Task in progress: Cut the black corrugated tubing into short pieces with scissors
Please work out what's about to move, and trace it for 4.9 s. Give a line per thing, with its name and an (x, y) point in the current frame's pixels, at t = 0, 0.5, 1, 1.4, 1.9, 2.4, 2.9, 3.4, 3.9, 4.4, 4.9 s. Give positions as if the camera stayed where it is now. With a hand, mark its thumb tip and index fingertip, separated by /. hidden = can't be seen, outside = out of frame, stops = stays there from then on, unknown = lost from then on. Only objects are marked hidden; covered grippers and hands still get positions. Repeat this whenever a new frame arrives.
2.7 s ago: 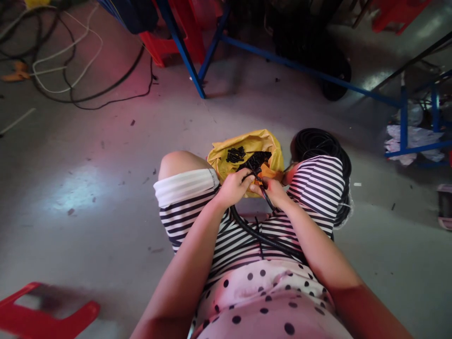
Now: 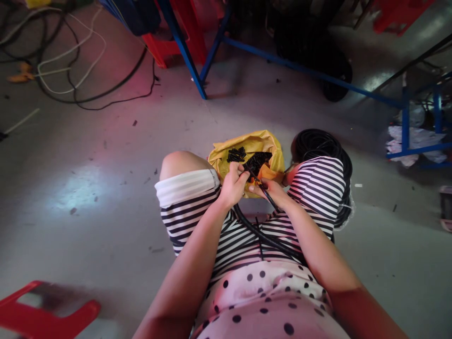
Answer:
left hand: (247, 173)/(241, 171) (250, 172)/(243, 170) (252, 168)/(248, 171) (253, 169)/(248, 172) (255, 177)/(253, 180) (252, 173)/(250, 177) (254, 177)/(253, 180) (254, 175)/(250, 179) (257, 176)/(252, 182) (256, 174)/(254, 177) (245, 174)/(244, 175)

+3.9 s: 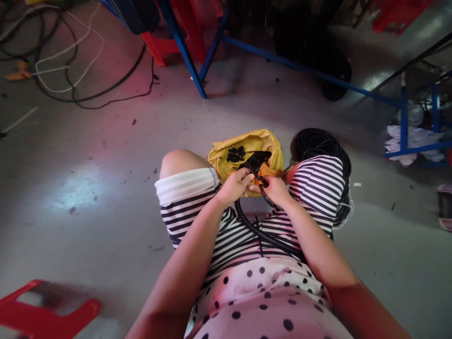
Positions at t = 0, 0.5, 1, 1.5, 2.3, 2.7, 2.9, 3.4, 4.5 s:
long black corrugated tubing: (254, 230) (254, 230) (255, 226) (257, 224) stops
left hand: (257, 175)/(251, 180) (255, 172)/(253, 175) (245, 173)/(244, 173) (251, 168)/(249, 170) stops

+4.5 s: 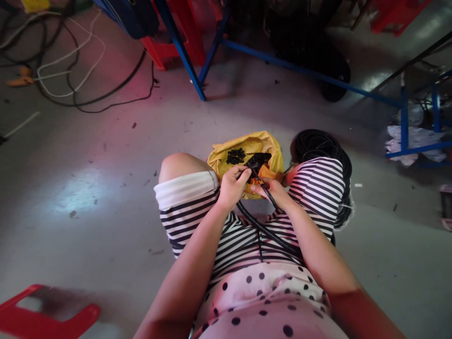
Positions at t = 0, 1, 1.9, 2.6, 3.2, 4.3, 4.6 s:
left hand: (252, 170)/(249, 173) (253, 172)/(251, 176) (254, 172)/(251, 177) (248, 173)/(249, 178) (251, 170)/(249, 175) (251, 172)/(243, 181) (250, 173)/(242, 182)

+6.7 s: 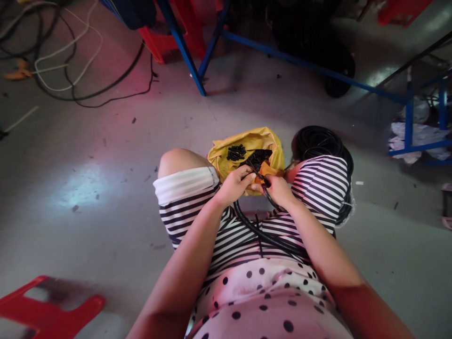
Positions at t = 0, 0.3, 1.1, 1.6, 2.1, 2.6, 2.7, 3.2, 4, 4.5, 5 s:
long black corrugated tubing: (253, 229) (254, 228) (255, 223) (256, 223) (255, 223) (255, 223) (255, 223) (255, 223) (254, 223) (255, 224) (256, 219)
left hand: (257, 175)/(254, 178) (255, 173)/(254, 174) (246, 169)/(244, 172) (250, 169)/(247, 173) (249, 169)/(248, 173) (252, 173)/(252, 176) (253, 174)/(252, 176) (253, 174)/(251, 177) (254, 171)/(250, 177) (252, 171)/(250, 175) (241, 169)/(238, 167)

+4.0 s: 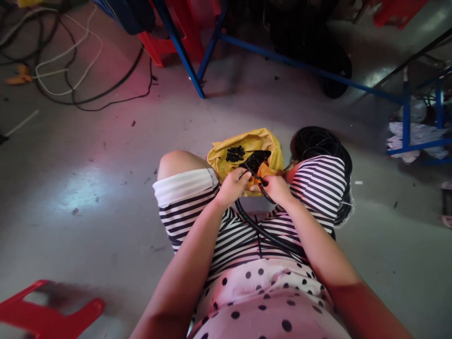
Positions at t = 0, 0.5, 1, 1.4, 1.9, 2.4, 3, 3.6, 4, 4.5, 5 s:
left hand: (253, 172)/(249, 178) (251, 172)/(249, 176) (240, 170)/(237, 168) (235, 167)/(232, 162) (243, 169)/(240, 167) (244, 171)/(241, 168) (245, 171)/(243, 170) (247, 167)/(245, 171) (253, 176)/(252, 178) (252, 173)/(252, 176) (253, 172)/(250, 176)

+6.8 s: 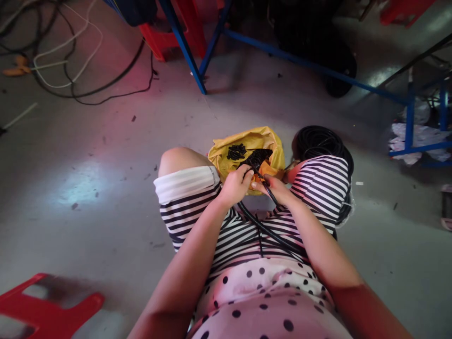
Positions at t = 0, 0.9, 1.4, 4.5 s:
black-handled scissors: (265, 184) (265, 184) (264, 183) (275, 169)
long black corrugated tubing: (256, 223) (256, 223) (256, 224) (264, 177)
left hand: (252, 172)/(253, 175) (253, 175)/(253, 179) (251, 173)/(251, 177) (222, 143)/(216, 135)
right hand: (251, 186)/(259, 187) (251, 186)/(263, 190) (251, 187)/(263, 189) (261, 172)/(268, 178)

